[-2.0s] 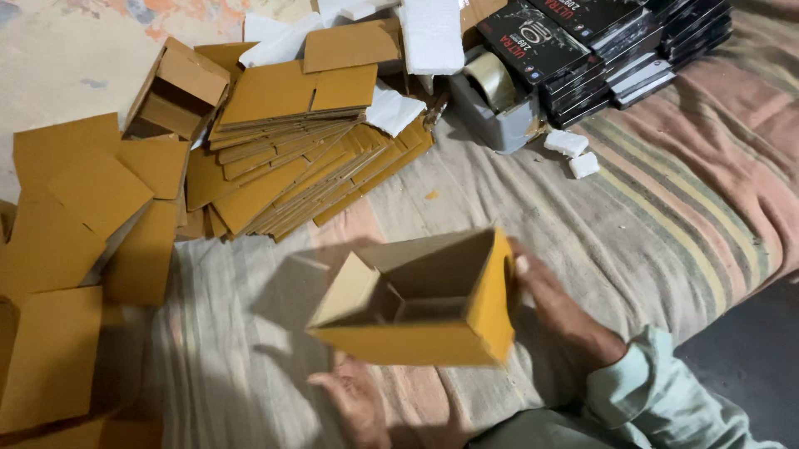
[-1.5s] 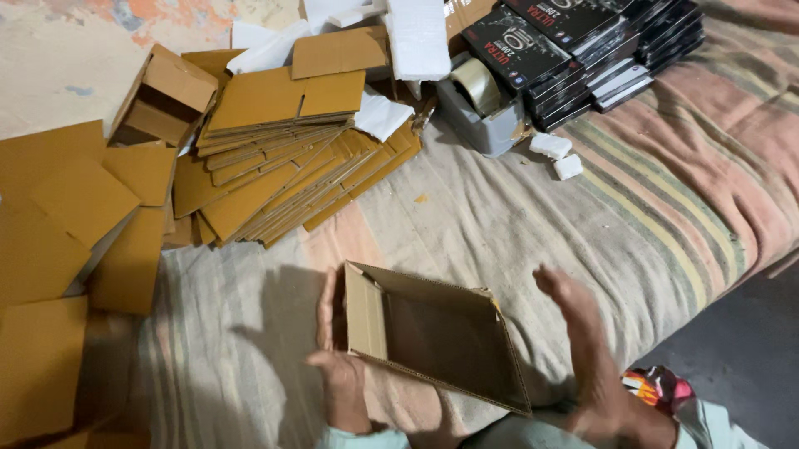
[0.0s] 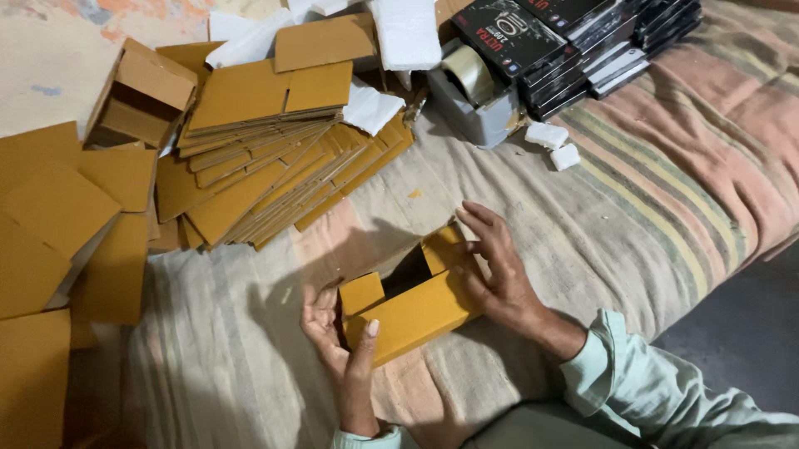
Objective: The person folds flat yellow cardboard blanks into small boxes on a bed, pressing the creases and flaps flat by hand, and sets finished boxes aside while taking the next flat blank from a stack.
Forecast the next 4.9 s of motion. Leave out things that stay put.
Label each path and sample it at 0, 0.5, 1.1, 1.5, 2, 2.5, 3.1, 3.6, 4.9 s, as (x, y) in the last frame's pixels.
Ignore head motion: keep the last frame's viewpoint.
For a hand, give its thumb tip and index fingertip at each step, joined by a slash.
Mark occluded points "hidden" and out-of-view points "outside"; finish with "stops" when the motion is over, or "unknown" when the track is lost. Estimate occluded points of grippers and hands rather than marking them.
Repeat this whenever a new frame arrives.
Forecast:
left hand: (368, 328)/(324, 294) (332, 346)/(336, 289) (377, 303)/(357, 273) (383, 268)/(377, 267) (392, 273)/(387, 272) (385, 277)/(381, 277) (388, 273)/(381, 279) (385, 271)/(379, 276) (424, 342)/(384, 281)
right hand: (463, 270)/(458, 220) (362, 350)/(356, 287) (422, 287)/(427, 235) (399, 290)/(393, 256) (415, 279)/(425, 261) (395, 288)/(397, 267) (398, 287)/(417, 269) (400, 277)/(416, 269) (431, 349)/(408, 275)

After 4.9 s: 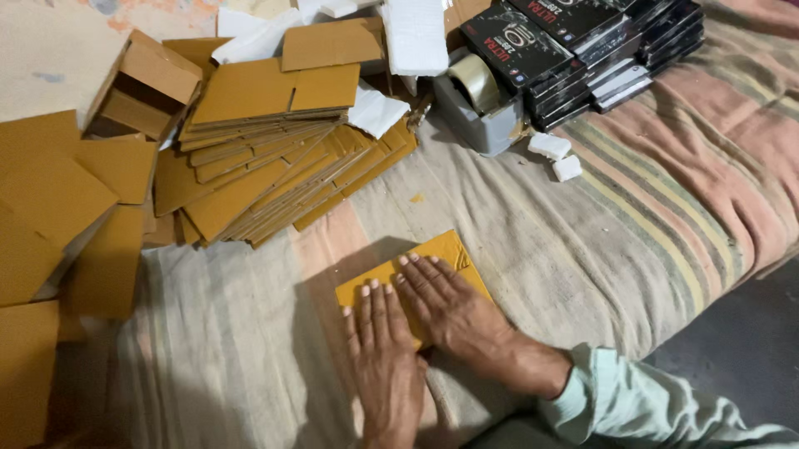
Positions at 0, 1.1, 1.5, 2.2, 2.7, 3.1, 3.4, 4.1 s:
yellow cardboard box blank: (412, 296) (407, 297) (395, 283) (404, 309) (383, 267) (405, 303) (406, 309) (406, 310)
left hand: (419, 347)/(381, 285) (357, 314)/(349, 295) (320, 327)/(325, 280) (361, 334)/(348, 304) (385, 330)/(378, 291) (408, 364)/(406, 335) (398, 353)/(400, 337) (369, 332)/(346, 299)
right hand: (426, 354)/(406, 279) (449, 273)/(455, 245) (463, 237)/(440, 218) (488, 342)/(453, 234) (466, 291)/(456, 243) (484, 316)/(470, 272) (457, 332)/(446, 309) (413, 295)/(428, 247)

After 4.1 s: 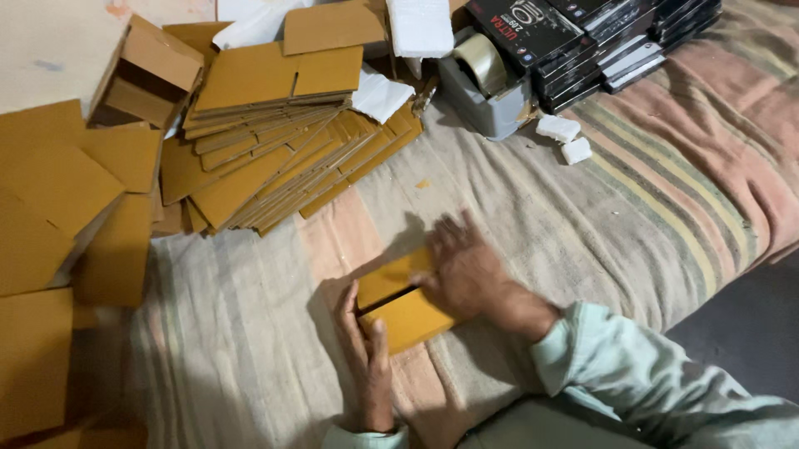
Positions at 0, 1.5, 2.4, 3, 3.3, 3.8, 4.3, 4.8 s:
yellow cardboard box blank: (412, 297) (423, 296) (413, 294) (426, 282) stops
left hand: (375, 319)/(352, 286) (359, 332)/(365, 289) (408, 309)/(386, 282) (473, 322)/(443, 242) (435, 339)/(381, 274) (474, 317)/(449, 243) (413, 275)/(384, 263) (420, 244)/(409, 240)
right hand: (419, 281)/(434, 234) (434, 248)/(444, 204) (441, 259)/(445, 224) (463, 311)/(456, 243) (471, 299)/(454, 250) (468, 317)/(460, 243) (476, 300)/(455, 245) (471, 313)/(472, 243)

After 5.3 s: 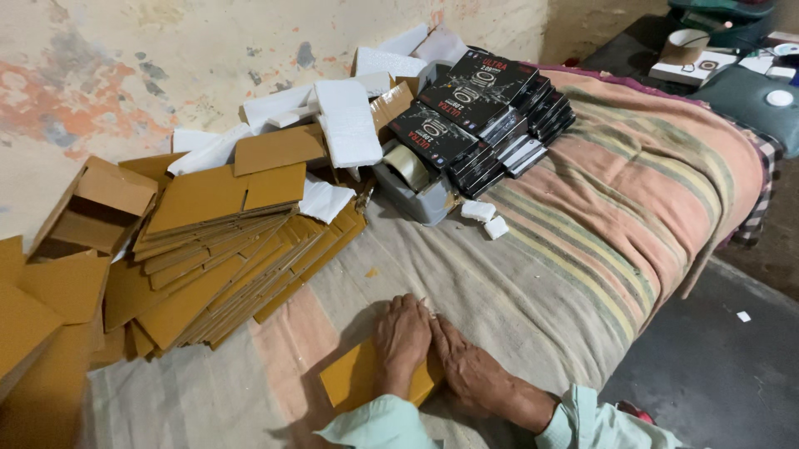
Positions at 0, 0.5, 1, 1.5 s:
yellow cardboard box blank: (385, 372) (388, 377) (387, 374) (400, 364)
left hand: (421, 298)/(412, 305) (366, 363)/(338, 353) (385, 365)/(350, 338) (283, 376)/(335, 299)
right hand: (450, 387)/(431, 318) (432, 394)/(427, 318) (427, 399)/(421, 319) (450, 379)/(424, 321)

